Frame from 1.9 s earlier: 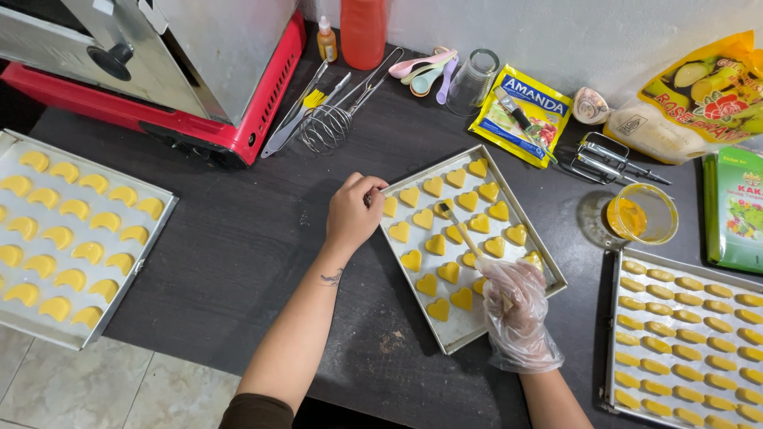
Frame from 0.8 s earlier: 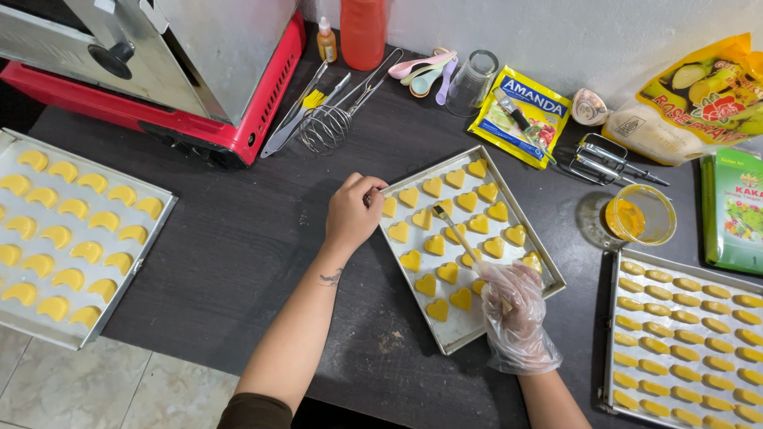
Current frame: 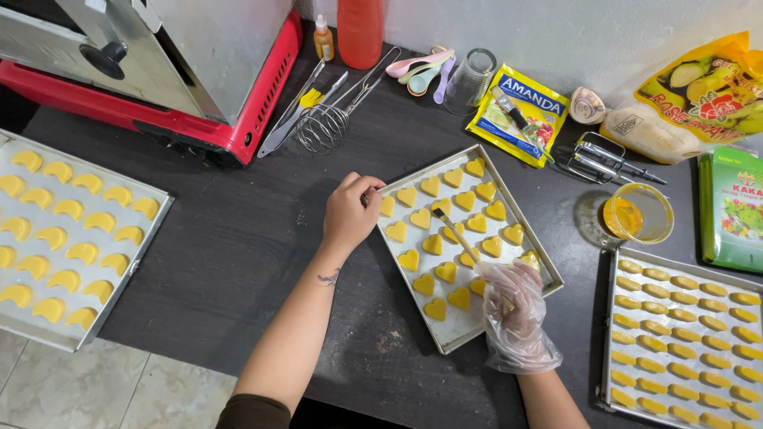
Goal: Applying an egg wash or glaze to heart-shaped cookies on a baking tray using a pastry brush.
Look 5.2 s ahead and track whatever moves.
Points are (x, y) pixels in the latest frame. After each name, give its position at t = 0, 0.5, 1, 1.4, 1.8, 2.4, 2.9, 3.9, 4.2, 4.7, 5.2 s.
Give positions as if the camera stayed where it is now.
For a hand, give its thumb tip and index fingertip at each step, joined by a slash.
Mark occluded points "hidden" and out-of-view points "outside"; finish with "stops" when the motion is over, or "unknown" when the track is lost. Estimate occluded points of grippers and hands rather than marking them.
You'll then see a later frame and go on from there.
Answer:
wooden-handled pastry brush: (466, 248) (474, 248) (480, 255) (481, 252) (479, 244) (478, 250) (475, 243) (478, 243) (478, 247) (479, 249) (481, 254)
right hand: (485, 295)/(486, 270) (507, 292)/(499, 285) (513, 298)/(516, 290) (515, 290)/(511, 285) (520, 294)/(535, 295) (498, 295)/(500, 275) (488, 285)/(491, 270) (490, 286)/(492, 265) (489, 291)/(492, 271) (491, 291)/(494, 275) (502, 286)/(508, 280)

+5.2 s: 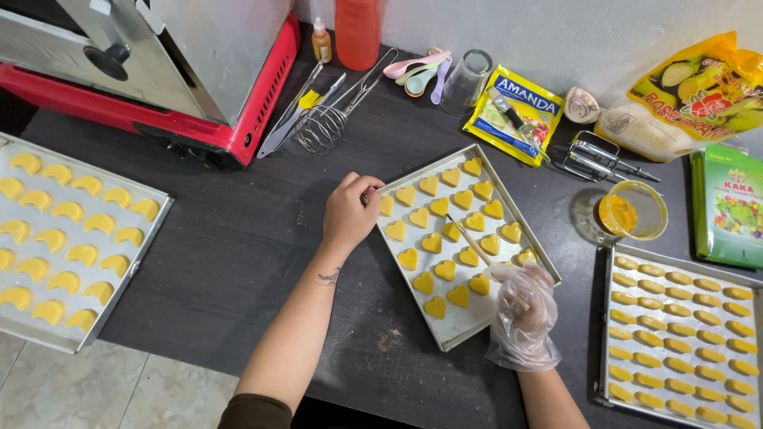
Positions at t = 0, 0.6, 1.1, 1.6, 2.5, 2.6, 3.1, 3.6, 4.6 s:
wooden-handled pastry brush: (479, 251) (503, 261) (645, 249) (632, 237) (651, 244) (652, 243) (647, 248) (640, 257) (486, 259)
right hand: (500, 283)/(506, 278) (540, 303)/(551, 298) (650, 268)/(650, 271) (642, 257)/(644, 249) (672, 272)/(665, 268) (677, 277)/(665, 268) (687, 281)/(673, 278) (695, 304)/(674, 291) (528, 292)/(522, 285)

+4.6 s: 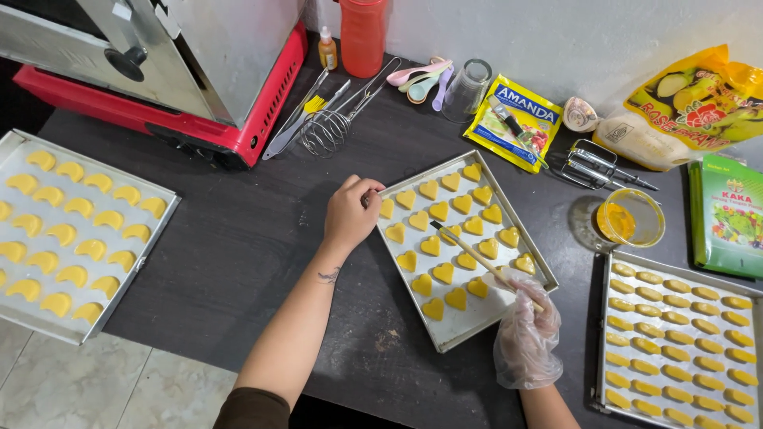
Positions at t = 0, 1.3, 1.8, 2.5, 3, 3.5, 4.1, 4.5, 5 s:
wooden-handled pastry brush: (484, 262) (461, 255) (459, 253) (456, 252) (454, 253) (455, 254) (460, 257) (459, 257) (469, 263)
right hand: (525, 295)/(519, 288) (494, 289)/(487, 276) (488, 285)/(479, 269) (487, 286)/(479, 271) (484, 285)/(477, 273) (485, 286)/(477, 274) (493, 297)/(490, 280) (492, 293)/(486, 279) (500, 301)/(498, 285)

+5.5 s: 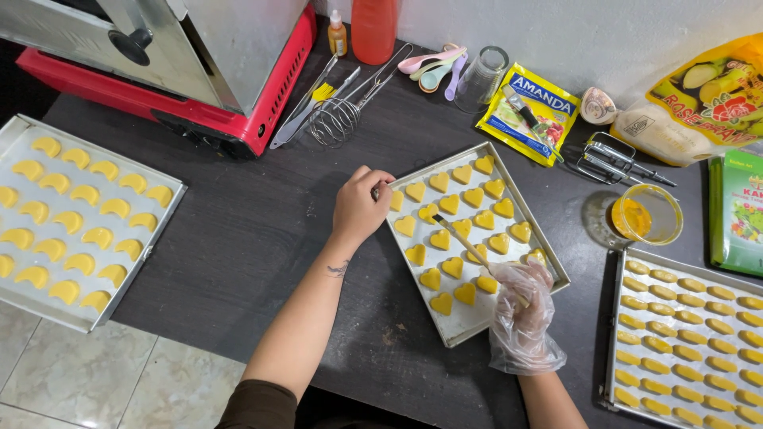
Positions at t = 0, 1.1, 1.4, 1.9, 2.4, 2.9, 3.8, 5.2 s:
wooden-handled pastry brush: (477, 255) (473, 247) (473, 252) (474, 249) (477, 246) (478, 240) (485, 250) (448, 250)
right hand: (507, 294)/(505, 280) (505, 286)/(517, 284) (502, 287)/(494, 276) (505, 282)/(499, 273) (496, 288)/(502, 273) (505, 270)/(502, 257) (522, 267)/(517, 266) (474, 286)/(471, 275)

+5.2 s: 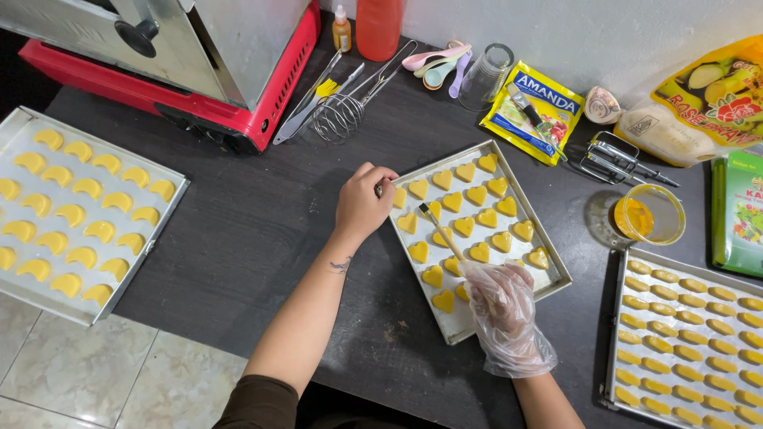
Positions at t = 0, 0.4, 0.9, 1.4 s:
right hand: (477, 283)/(474, 272) (472, 284)/(472, 276) (473, 289)/(464, 283) (486, 297)/(466, 287)

